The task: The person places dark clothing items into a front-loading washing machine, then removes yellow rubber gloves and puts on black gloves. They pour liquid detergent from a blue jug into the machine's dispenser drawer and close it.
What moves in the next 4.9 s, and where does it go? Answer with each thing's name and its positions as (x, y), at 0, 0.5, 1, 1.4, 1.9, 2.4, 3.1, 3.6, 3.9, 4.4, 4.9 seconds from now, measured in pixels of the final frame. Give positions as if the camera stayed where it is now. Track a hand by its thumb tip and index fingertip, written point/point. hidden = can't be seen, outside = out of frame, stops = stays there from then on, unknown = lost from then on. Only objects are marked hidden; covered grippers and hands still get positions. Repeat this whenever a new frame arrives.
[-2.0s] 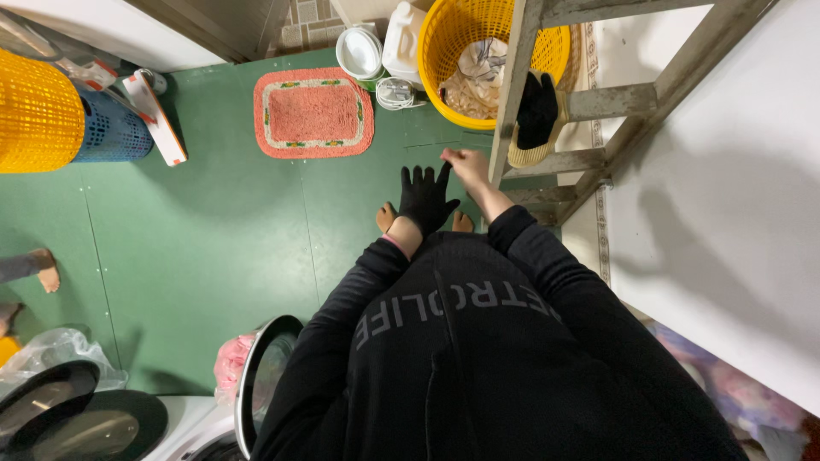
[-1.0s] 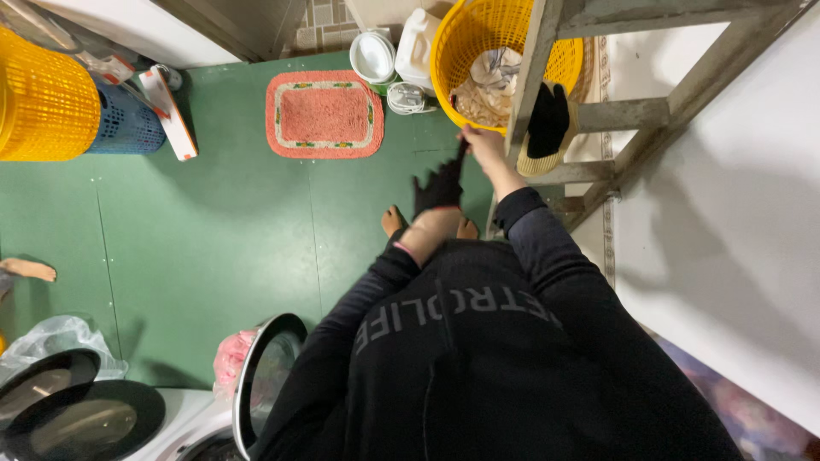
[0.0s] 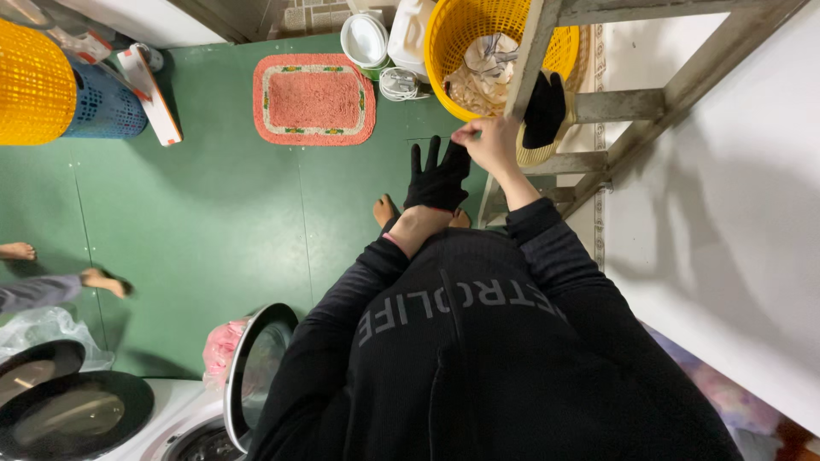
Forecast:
black glove: (437, 179) (451, 174) (458, 173) (448, 181) (460, 168) (464, 164) (555, 104) (545, 105) (539, 110) (539, 110) hidden
left hand: (461, 195)/(469, 157) (467, 220)/(484, 185) (469, 218)/(487, 183) (466, 215)/(484, 179) (464, 211)/(482, 175) (478, 199)/(490, 161) (450, 206)/(454, 177) (422, 213)/(409, 183) (402, 194)/(375, 164) (365, 168)/(344, 138) (277, 177)/(251, 162)
right hand: (453, 136)/(462, 136) (474, 93)/(479, 90) (471, 102)/(476, 112) (436, 146)/(442, 141) (462, 106)/(472, 107) (479, 123)/(480, 137) (574, 72)/(594, 60) (542, 98)/(577, 70) (461, 143)/(479, 107) (390, 138)/(383, 95) (342, 119)/(333, 90)

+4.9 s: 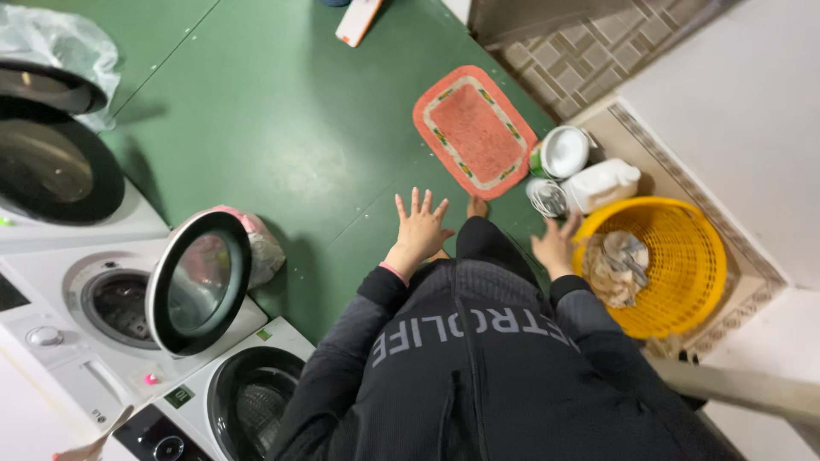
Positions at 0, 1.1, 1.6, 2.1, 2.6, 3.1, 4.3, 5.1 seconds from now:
left hand: (452, 234)/(445, 199) (250, 96)/(232, 98) (125, 19)/(87, 12) outside outside outside outside outside
right hand: (528, 234)/(546, 209) (327, 38)/(329, 35) outside outside outside outside outside outside

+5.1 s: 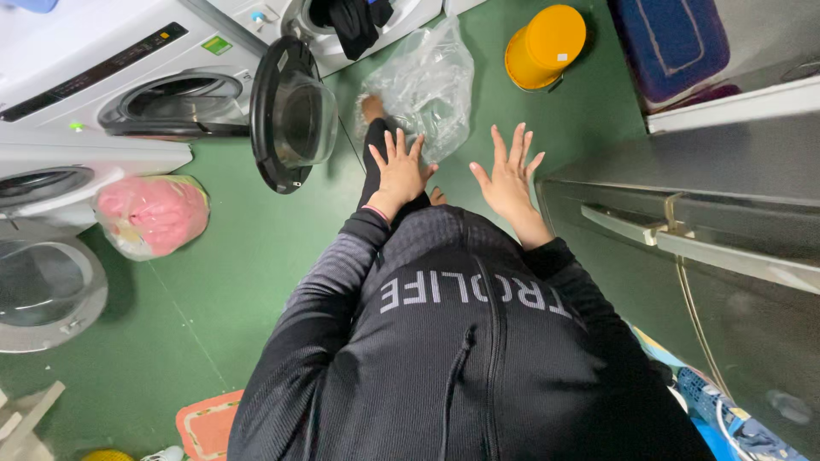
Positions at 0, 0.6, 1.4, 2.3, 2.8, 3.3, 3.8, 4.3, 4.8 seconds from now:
bundle of dark clothes: (352, 22) (352, 22) (352, 22) (352, 22) (352, 22) (352, 22) (352, 22) (352, 22) outside
left hand: (434, 167)/(419, 133) (447, 171)/(438, 133) (392, 143)/(375, 108) (353, 99)/(333, 67) (386, 82)/(360, 57) (398, 42)/(364, 15) (378, 39)/(355, 7) (357, 49)/(354, 13) outside
right hand: (472, 165)/(498, 127) (480, 178)/(512, 145) (421, 138)/(438, 95) (376, 104)/(394, 57) (412, 98)/(422, 53) (412, 52)/(416, 6) (389, 49)/(386, 8) (387, 38)/outside (360, 25)/outside

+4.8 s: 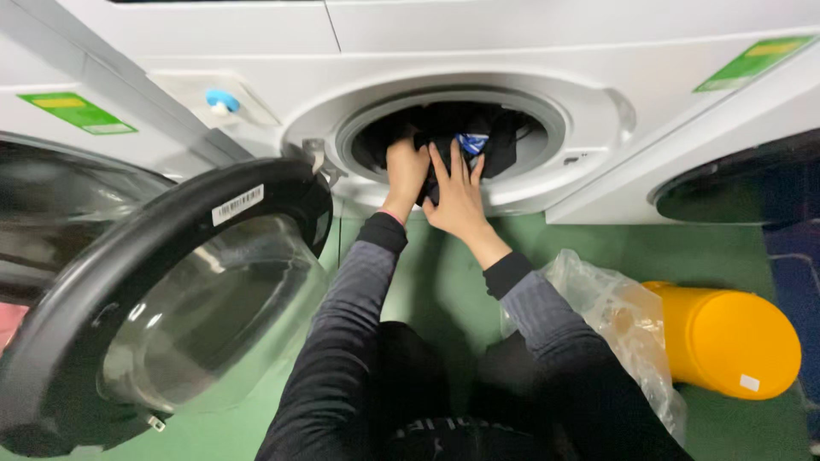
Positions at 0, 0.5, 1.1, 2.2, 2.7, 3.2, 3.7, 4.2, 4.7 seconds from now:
bundle of dark clothes: (455, 143) (425, 131) (442, 125) hidden hidden hidden hidden hidden hidden
black-rimmed round washing machine door: (173, 307) (173, 307) (173, 307) (173, 307) (176, 302) (302, 277) (426, 220) (458, 158) (474, 146)
left hand: (424, 133)/(416, 121) (434, 155)/(439, 134) (448, 178)/(438, 166) (384, 275)/(346, 195) (162, 350)/(147, 254) (337, 400)/(283, 303) (554, 402)/(516, 260) (459, 167)/(499, 52) (464, 141)/(483, 69)
right hand: (429, 188)/(436, 135) (461, 126)/(464, 115) (458, 173)/(456, 144) (450, 253)/(471, 187) (476, 374)/(491, 266) outside/(548, 342) (617, 385)/(652, 228) (577, 224)/(608, 59) (571, 144)/(546, 88)

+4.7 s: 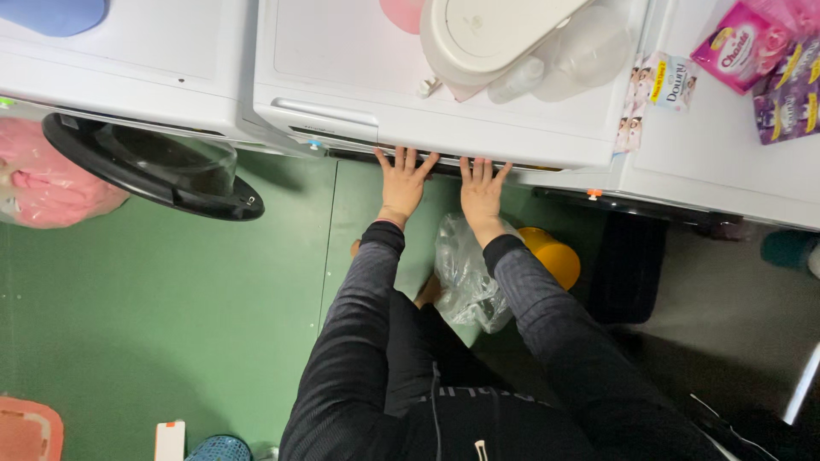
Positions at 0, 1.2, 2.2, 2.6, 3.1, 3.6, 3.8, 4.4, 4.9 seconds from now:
black-rimmed round washing machine door: (429, 166) (404, 202) (419, 175) (403, 204) (419, 164) (426, 183) stops
left hand: (423, 172)/(436, 149) (411, 264)/(401, 224) (420, 262)/(410, 218) (406, 264)/(393, 225) (429, 242)/(417, 204) (431, 246)/(417, 206) (428, 261)/(403, 223) (407, 325)/(372, 296) (362, 314)/(333, 273)
right hand: (470, 178)/(464, 152) (419, 270)/(452, 245) (466, 206)/(481, 193) (471, 252)/(460, 234) (496, 189)/(488, 177) (429, 251)/(440, 212) (430, 275)/(439, 232) (436, 320)/(443, 282) (388, 291)/(402, 251)

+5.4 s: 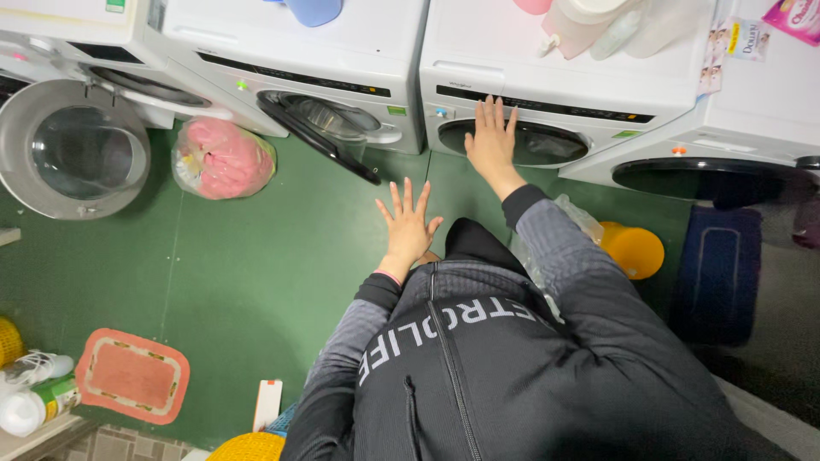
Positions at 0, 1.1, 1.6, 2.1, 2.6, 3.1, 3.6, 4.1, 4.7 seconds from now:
blue detergent drawer with white front: (466, 79) (455, 113) stops
left hand: (440, 221)/(424, 184) (430, 176)/(421, 135) (427, 182)/(424, 138) (412, 188)/(422, 147) (427, 178)/(425, 137) (429, 162)/(413, 116) (396, 194)/(366, 161) (283, 201)/(251, 180) (213, 131)/(198, 109)
right hand: (468, 138)/(482, 105) (463, 159)/(459, 141) (454, 177)/(457, 144) (459, 189)/(459, 151) (443, 174)/(461, 140) (454, 158)/(462, 129) (400, 176)/(390, 153) (298, 183)/(284, 150) (256, 118)/(257, 85)

